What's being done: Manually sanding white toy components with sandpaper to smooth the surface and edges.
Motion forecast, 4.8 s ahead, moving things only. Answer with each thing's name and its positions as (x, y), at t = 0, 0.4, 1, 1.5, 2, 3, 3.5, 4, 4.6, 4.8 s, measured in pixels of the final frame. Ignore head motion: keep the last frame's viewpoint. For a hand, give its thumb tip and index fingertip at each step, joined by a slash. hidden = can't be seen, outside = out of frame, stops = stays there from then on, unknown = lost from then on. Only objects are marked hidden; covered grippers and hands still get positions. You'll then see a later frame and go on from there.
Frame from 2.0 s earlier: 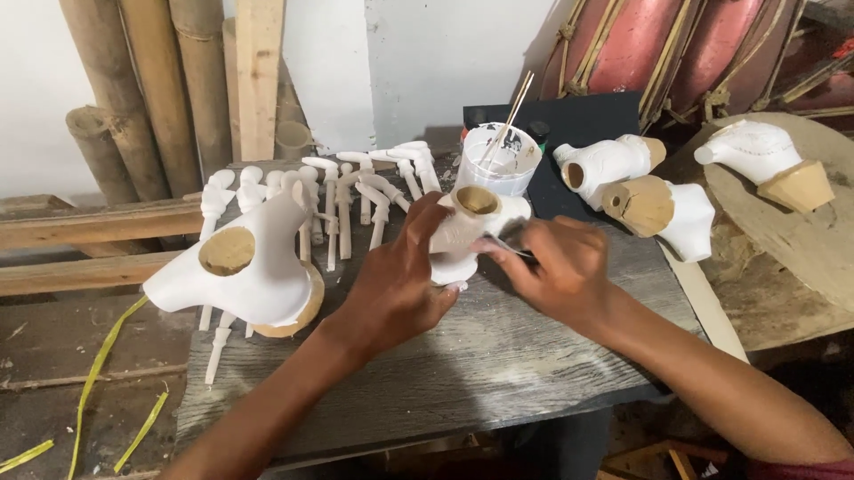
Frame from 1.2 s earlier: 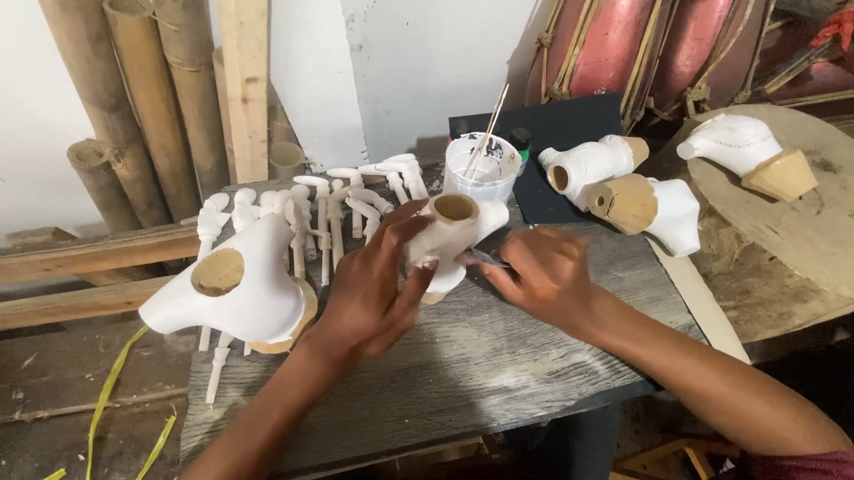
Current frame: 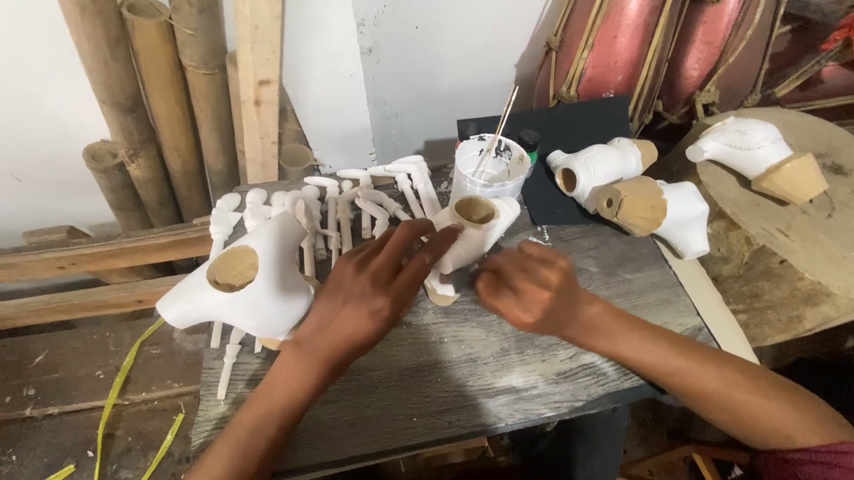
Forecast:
white wooden puppet torso: (467, 240) (458, 239) (467, 250) (464, 257) (465, 254) (462, 256) (481, 253) (465, 253) (444, 262) (442, 264)
folded gray-blue sandpaper: hidden hidden (469, 302) (485, 314) (487, 311) (493, 302) (547, 286) (534, 273) (502, 299) (502, 297)
left hand: (407, 256)/(457, 238) (419, 259)/(456, 235) (426, 271)/(466, 255) (451, 302)/(476, 265) (444, 304)/(472, 266) (454, 302)/(456, 224) (455, 319)/(442, 232) (450, 311)/(423, 218) (454, 275)/(440, 214) (453, 276)/(441, 213)
right hand: (472, 278)/(487, 286) (472, 275)/(483, 276) (474, 305)/(496, 303) (500, 296)/(513, 307) (503, 288)/(519, 304) (491, 312)/(487, 261) (513, 282)/(548, 241) (515, 264)/(531, 237) (478, 287)/(474, 283) (487, 287)/(489, 287)

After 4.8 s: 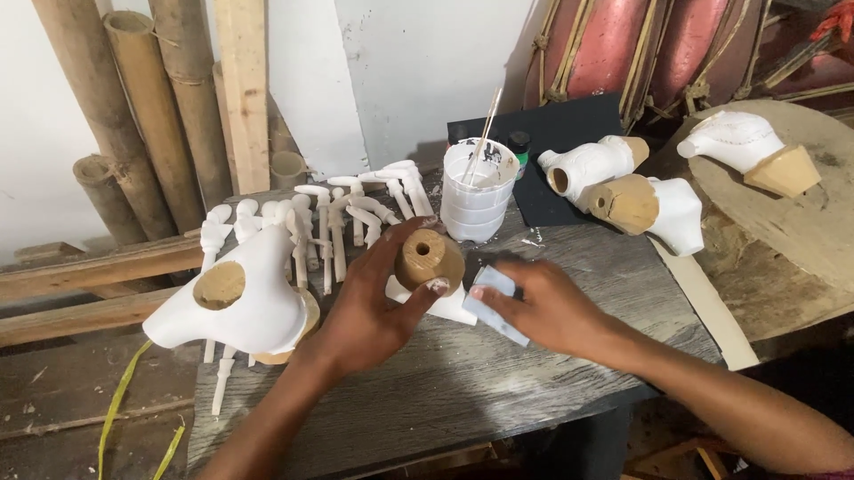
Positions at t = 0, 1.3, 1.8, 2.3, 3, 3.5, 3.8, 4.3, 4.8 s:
folded gray-blue sandpaper: (495, 303) (488, 279) (489, 278) (486, 273) (473, 283) (485, 265) (486, 261) (482, 270) (478, 285)
left hand: (442, 285)/(428, 222) (428, 305)/(420, 227) (431, 298)/(424, 225) (434, 304)/(423, 228) stops
right hand: (480, 293)/(482, 292) (486, 313)/(471, 312) (479, 313)/(468, 311) (477, 314)/(469, 316) (471, 321)/(465, 322) (472, 316)/(471, 316) (468, 313)/(470, 312) (467, 315)/(468, 314) (473, 318)/(470, 320)

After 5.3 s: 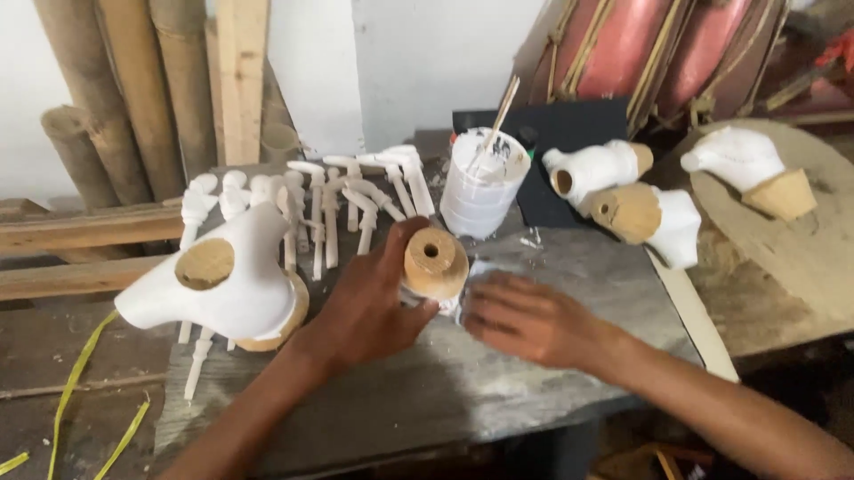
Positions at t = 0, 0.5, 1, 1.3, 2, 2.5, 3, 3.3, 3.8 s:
white wooden puppet torso: (435, 271) (434, 270) (434, 271) (437, 270) (437, 270) (448, 274) (446, 281) (470, 282) (495, 284)
folded gray-blue sandpaper: (480, 280) (485, 277) (483, 262) (484, 261) (482, 259) (534, 279) (538, 304) (556, 274) (560, 267)
left hand: (431, 303)/(429, 221) (431, 301)/(428, 221) (429, 303)/(427, 223) (426, 302)/(427, 223) (426, 304)/(425, 224) (438, 299)/(427, 233) (453, 326)/(436, 241) (466, 348)/(451, 252) (463, 384)/(474, 252)
right hand: (474, 320)/(469, 319) (470, 318)/(463, 319) (470, 303)/(464, 301) (475, 302)/(461, 295) (473, 300)/(456, 291) (524, 291)/(509, 275) (511, 257)/(493, 272) (530, 236)/(521, 225) (523, 271)/(540, 222)

